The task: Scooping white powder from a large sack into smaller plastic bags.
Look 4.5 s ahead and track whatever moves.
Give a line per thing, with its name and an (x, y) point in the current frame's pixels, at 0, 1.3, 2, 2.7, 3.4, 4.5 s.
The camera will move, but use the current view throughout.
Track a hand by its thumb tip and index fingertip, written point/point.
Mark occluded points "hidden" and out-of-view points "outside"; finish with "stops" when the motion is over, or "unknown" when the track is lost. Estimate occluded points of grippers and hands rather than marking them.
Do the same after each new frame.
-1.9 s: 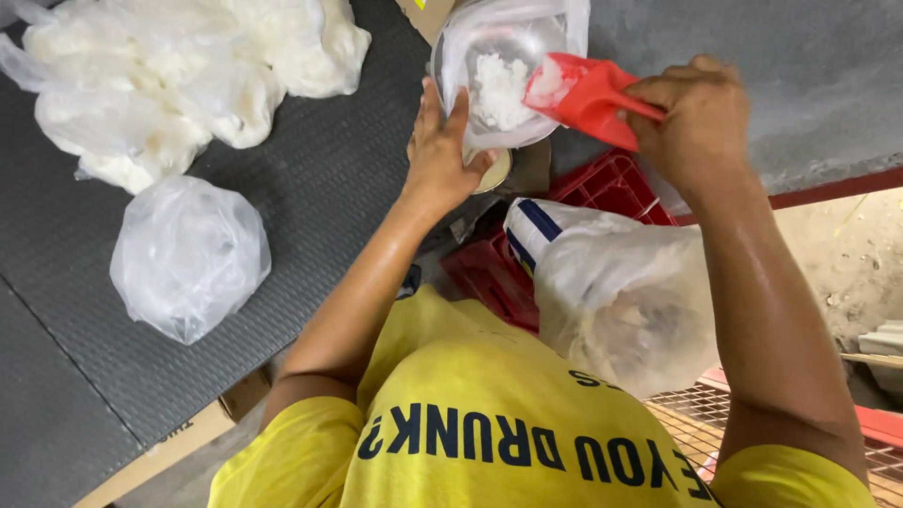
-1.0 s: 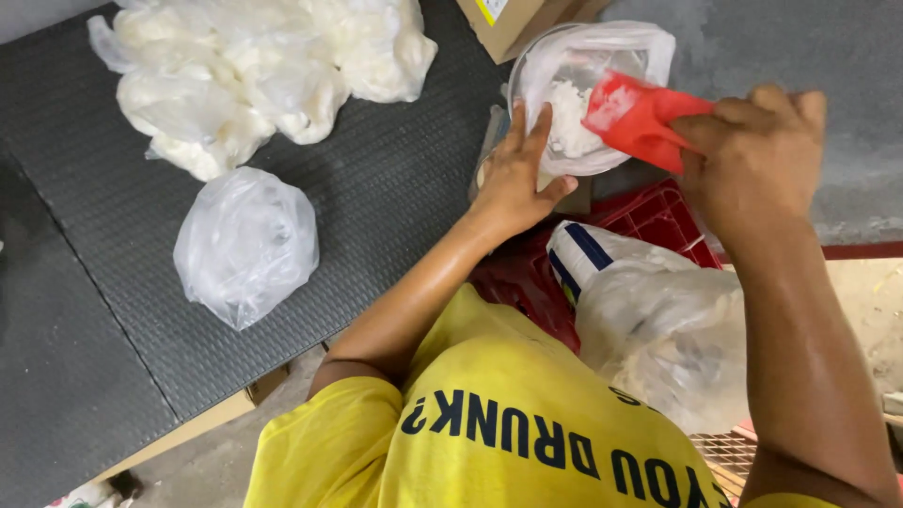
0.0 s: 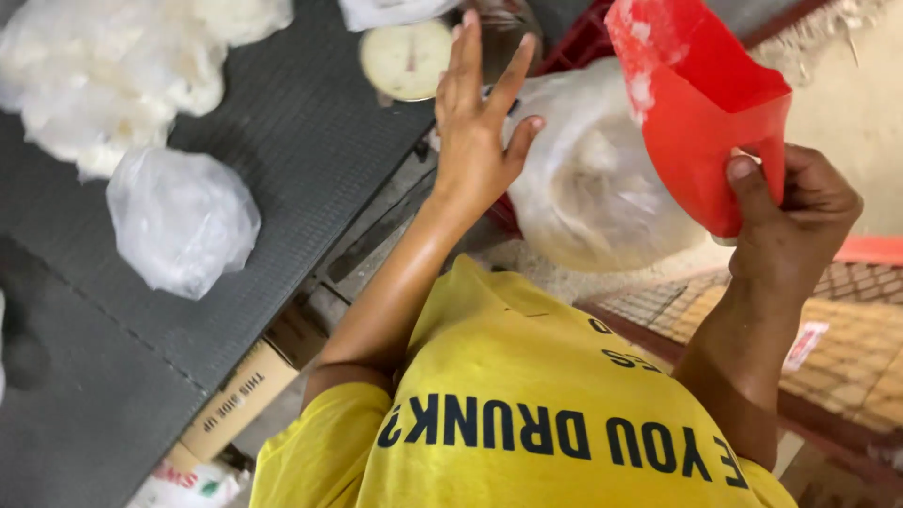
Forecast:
red plastic scoop: (705, 113) (643, 185) (644, 188) (657, 212) (677, 181) outside
large white plastic-lined sack: (600, 169) (672, 187) (682, 203) (646, 181) (591, 161) (591, 161)
left hand: (540, 117)/(528, 46) (599, 190)/(664, 136) (640, 212)/(704, 165) (611, 184)/(670, 125) (531, 128)/(548, 82) (339, 7)/outside
right hand: (738, 163)/(749, 156) (658, 224)/(667, 213) (651, 209)/(658, 195) (673, 243)/(682, 229) (714, 228)/(735, 211) outside

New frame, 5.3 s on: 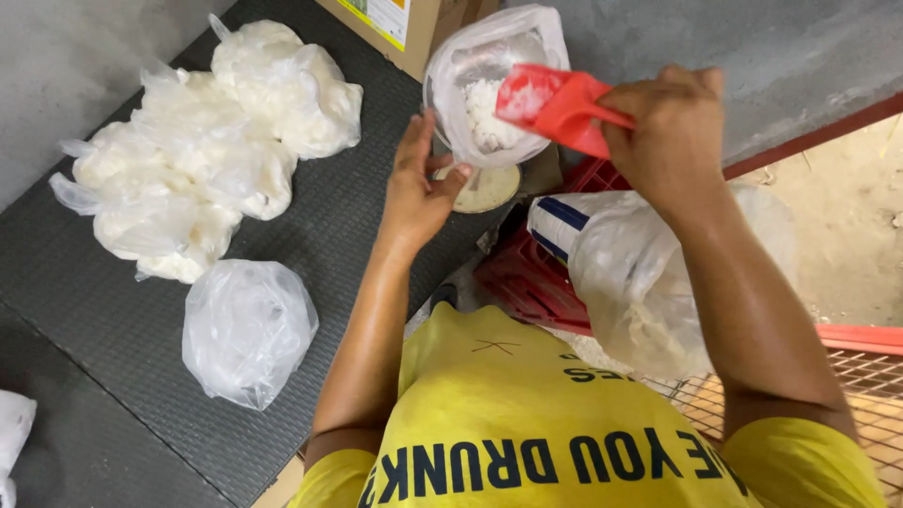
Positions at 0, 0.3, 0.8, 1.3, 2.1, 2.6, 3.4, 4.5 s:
red plastic scoop: (560, 107) (662, 170) (865, 364) (827, 399) (730, 298) (721, 297) (799, 358) (753, 193)
large white plastic-lined sack: (642, 279) (642, 279) (642, 279) (642, 279) (714, 289) (733, 312) (739, 300) (719, 289)
left hand: (467, 168)/(430, 110) (488, 207)/(450, 146) (753, 378)/(759, 306) (810, 406)/(846, 351) (691, 307)/(739, 263) (733, 328)/(786, 282) (731, 338)/(797, 283) (563, 248)/(583, 181)
right hand: (612, 122)/(606, 115) (701, 214)/(718, 212) (888, 428)/outside (859, 442)/(876, 440) (750, 310)/(751, 303) (742, 311)/(745, 296) (817, 395)/(840, 390) (795, 224)/(826, 208)

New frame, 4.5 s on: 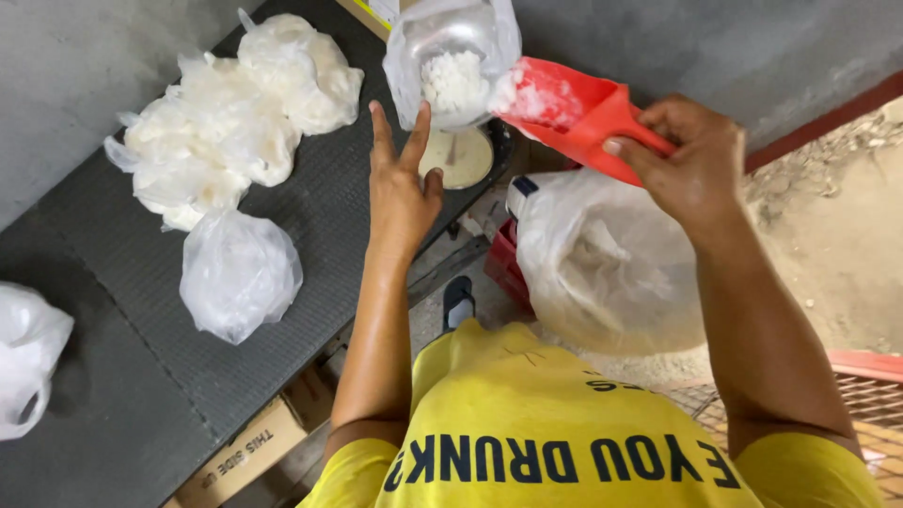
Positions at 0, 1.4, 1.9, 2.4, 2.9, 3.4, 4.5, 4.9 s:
red plastic scoop: (578, 117) (382, 16) (558, 103) (881, 352) (892, 431) (762, 373) (759, 289) (759, 289)
large white plastic-lined sack: (614, 261) (614, 261) (614, 261) (614, 261) (614, 261) (614, 261) (669, 256) (678, 241)
left hand: (434, 176)/(426, 105) (418, 153)/(382, 98) (467, 194)/(427, 131) (659, 299)/(656, 237) (674, 322)/(674, 266) (645, 312)/(653, 253) (644, 245)/(673, 185) (659, 183)/(663, 174)
right hand: (612, 142)/(638, 127) (489, 55)/(494, 44) (636, 140)/(656, 136) (839, 365)/(850, 365) (817, 417)/(823, 416) (734, 372)/(740, 362) (758, 269)/(794, 222) (838, 184)/(822, 175)

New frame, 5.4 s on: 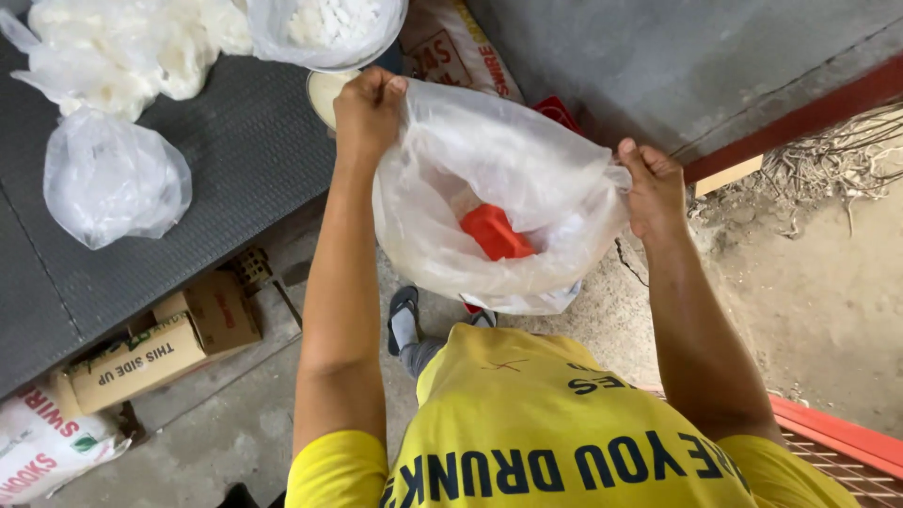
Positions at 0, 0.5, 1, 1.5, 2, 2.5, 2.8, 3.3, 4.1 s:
large white plastic-lined sack: (498, 198) (476, 235) (476, 236) (486, 240) (486, 211) (507, 208) (526, 202) (538, 197) (520, 176)
left hand: (402, 76)/(400, 93) (397, 112)/(410, 127) (395, 167)/(394, 160) (414, 172)/(406, 175) (378, 280)/(342, 275) (429, 289)/(392, 217) (444, 306)/(419, 227) (472, 280)/(448, 240) (460, 271)/(457, 268)
right hand: (624, 143)/(621, 162) (555, 209)/(555, 200) (579, 210)/(578, 201) (571, 195)/(543, 192) (634, 222)/(623, 220) (519, 271)/(516, 213) (541, 273)/(539, 192) (588, 299)/(602, 299) (606, 264)/(606, 241)

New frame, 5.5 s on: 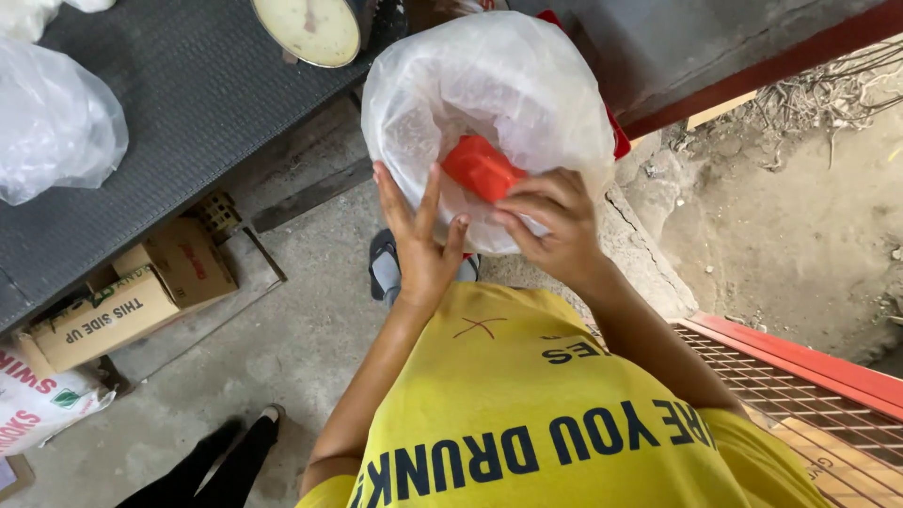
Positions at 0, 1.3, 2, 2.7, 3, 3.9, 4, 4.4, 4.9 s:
red plastic scoop: (484, 169) (504, 152) (490, 173) (491, 179) (521, 171) (533, 142) (514, 111) outside outside
large white plastic-lined sack: (488, 127) (517, 140) (525, 152) (526, 142) (547, 134) (516, 119) stops
left hand: (464, 215)/(436, 167) (437, 230)/(400, 164) (448, 244)/(421, 180) (447, 220)/(448, 157) (455, 184)/(458, 122) (417, 170)/(389, 96) (402, 155)/(372, 80) (250, 25)/outside outside
right hand: (494, 217)/(503, 204) (544, 151)/(536, 147) (534, 174)/(523, 174) (524, 184)/(516, 181) (564, 188)/(558, 176) (603, 180)/(611, 169) (592, 155)/(600, 143) outside outside

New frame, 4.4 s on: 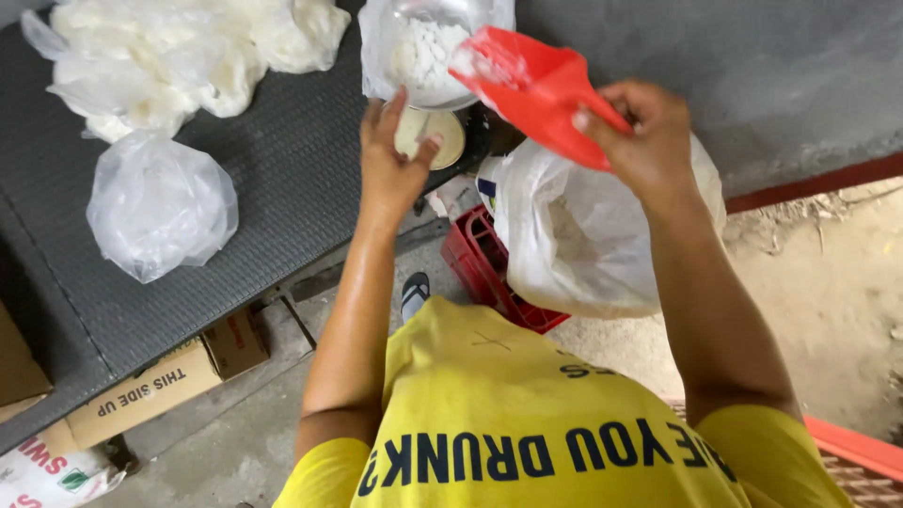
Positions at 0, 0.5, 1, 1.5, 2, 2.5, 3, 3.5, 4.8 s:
red plastic scoop: (543, 92) (455, 36) (443, 43) (444, 25) (465, 47) (581, 149) (638, 298) (596, 274) (637, 314)
large white plastic-lined sack: (600, 226) (600, 226) (600, 226) (600, 226) (600, 226) (600, 226) (600, 226) (595, 267) (598, 273)
left hand: (436, 139)/(402, 89) (398, 111)/(375, 66) (389, 103)/(373, 61) (378, 121)/(362, 79) (388, 126)/(362, 74) (439, 166)/(395, 106) (576, 277)/(575, 197) (571, 289)/(585, 218) (562, 273)/(586, 213)
right hand: (580, 119)/(590, 105) (498, 71)/(493, 54) (473, 58)/(474, 62) (492, 55)/(481, 52) (508, 72)/(495, 64) (614, 183)/(625, 181) (644, 331)/(659, 325) (611, 298)/(606, 290) (643, 347)/(656, 344)

